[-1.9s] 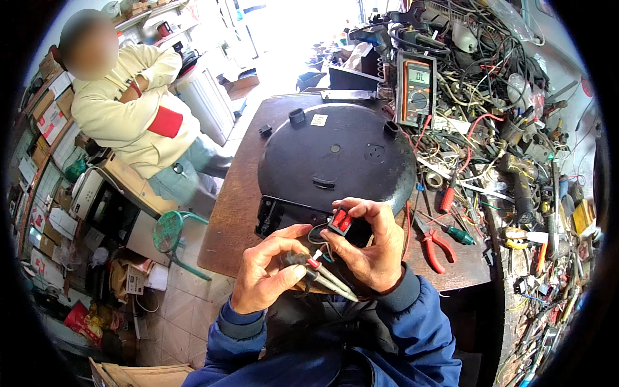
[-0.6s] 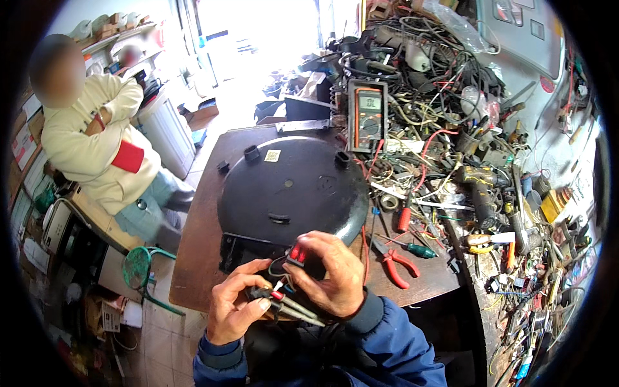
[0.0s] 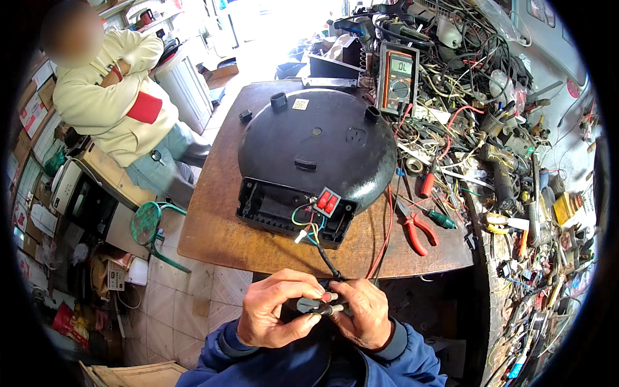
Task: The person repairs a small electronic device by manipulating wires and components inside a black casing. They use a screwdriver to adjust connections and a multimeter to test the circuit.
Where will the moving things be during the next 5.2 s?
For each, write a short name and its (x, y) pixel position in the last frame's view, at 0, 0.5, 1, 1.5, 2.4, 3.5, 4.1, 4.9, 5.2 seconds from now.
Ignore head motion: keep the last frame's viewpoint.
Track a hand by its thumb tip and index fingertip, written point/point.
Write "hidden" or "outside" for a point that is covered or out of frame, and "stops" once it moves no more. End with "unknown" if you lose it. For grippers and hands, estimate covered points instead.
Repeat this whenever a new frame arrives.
black power plug with cord: (304, 306) (262, 282) (198, 188) (183, 82) hidden hidden hidden hidden hidden
pair of multimeter probes: (334, 304) (420, 245) (432, 177) (429, 188) (422, 212) stops
small black switch with metal terminals: (246, 116) (246, 116) (246, 116) (246, 116) (244, 117) (253, 127) (273, 133) (273, 138) (278, 140)
left hand: (317, 313)/(316, 292) (275, 287)/(268, 268) (199, 186)/(202, 169) (183, 74)/(187, 72) (246, 118)/(236, 108) (227, 131)/(259, 120) (253, 136)/(284, 123) (256, 142)/(284, 126) (259, 144)/(284, 125)
right hand: (325, 312)/(332, 287) (419, 250)/(422, 244) (425, 153)/(444, 156) (394, 199)/(412, 189) (334, 289)/(345, 271) (339, 286)/(345, 268) stops

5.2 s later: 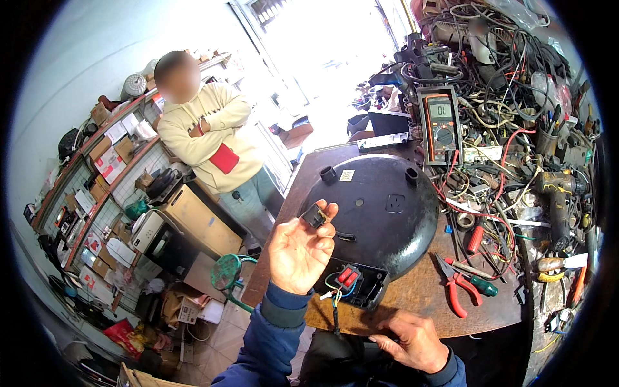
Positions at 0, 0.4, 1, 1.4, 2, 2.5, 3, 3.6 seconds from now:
left hand: (297, 221)/(320, 202) (298, 222)/(310, 199) (302, 217)/(317, 199) (298, 217)/(314, 208) (298, 217)/(312, 210) (300, 217)/(314, 209) (301, 220)/(315, 209) (317, 228)/(317, 209)

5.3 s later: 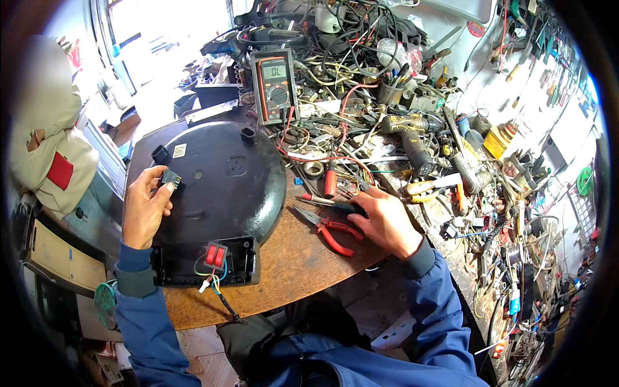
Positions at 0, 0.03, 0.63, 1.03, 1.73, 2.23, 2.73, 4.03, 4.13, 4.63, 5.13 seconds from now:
pair of multimeter probes: (324, 201) (324, 201) (324, 201) (394, 138) (374, 209) (386, 196) (393, 189) (395, 163) (392, 162) (352, 224) (353, 244)
small black switch with metal terminals: (171, 179) (171, 178) (172, 179) (171, 179) (251, 318) (350, 210) hidden (362, 244) (363, 222) (300, 250) (287, 253)
red-handled needle-nose pliers: (329, 230) (329, 230) (329, 230) (329, 230) (329, 230) (329, 230) (329, 230) (329, 217) (322, 202) stops
green-handled screwdriver: (342, 208) (342, 208) (342, 208) (342, 208) (342, 208) hidden hidden (375, 226) (380, 202) stops
left hand: (170, 185)/(169, 170) (171, 185)/(169, 171) (171, 185)/(169, 170) (170, 186)/(167, 170) (244, 325)/(230, 281) (353, 220)/(340, 206) (359, 229)/(358, 214) (363, 252)/(355, 235) (366, 235)/(359, 217) (306, 258)/(299, 234) (268, 258)/(289, 240)
right hand: (354, 218)/(358, 207) (352, 216)/(357, 206) (356, 157)/(364, 153) (385, 141)/(390, 133) (375, 207)/(371, 200) (376, 205)/(379, 193) (390, 194)/(388, 205) (387, 152)/(377, 158) (387, 162)/(379, 161) (340, 234)/(342, 229) (338, 252)/(338, 246)

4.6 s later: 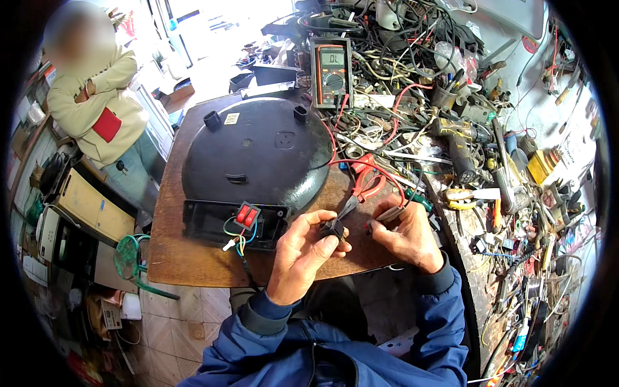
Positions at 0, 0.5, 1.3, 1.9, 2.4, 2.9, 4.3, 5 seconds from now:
pair of multimeter probes: (387, 217) (383, 237) (376, 218) (368, 220) (368, 221) stops
small black switch with metal terminals: (331, 230) (317, 229) (320, 230) (323, 230) (323, 231) (325, 232) (327, 224) (328, 225)
left hand: (334, 238)/(334, 214) (298, 230)/(322, 217) (302, 228)/(329, 222) (302, 229)/(325, 224) (303, 230)/(323, 227) (305, 231)/(326, 230) (313, 224)/(322, 223) (313, 227)/(317, 227)
right hand: (373, 224)/(376, 220) (367, 241)/(368, 235) (370, 214)/(359, 209) (362, 211)/(347, 207) (362, 212)/(348, 212) (363, 215)/(351, 214) stops

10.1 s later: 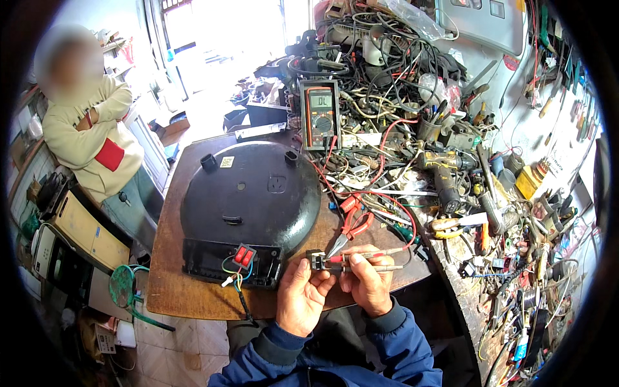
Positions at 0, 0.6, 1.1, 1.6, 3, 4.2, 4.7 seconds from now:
pair of multimeter probes: (360, 262) (359, 263) (362, 260) (361, 262) (392, 245) hidden hidden
small black switch with metal terminals: (316, 260) (317, 263) (320, 259) (319, 259) (317, 257) (334, 264) (318, 203)
left hand: (300, 263)/(311, 254) (298, 264)/(310, 259) (302, 262)/(313, 261) (303, 262)/(306, 252) (306, 266)/(313, 256) (321, 283)/(324, 262) (260, 328)/(235, 314)
right hand: (354, 256)/(344, 253) (352, 258)/(342, 254) (356, 254)/(344, 251) (354, 256)/(344, 251) (381, 238)/(380, 247) (336, 271)/(337, 250) (322, 213)/(325, 195)

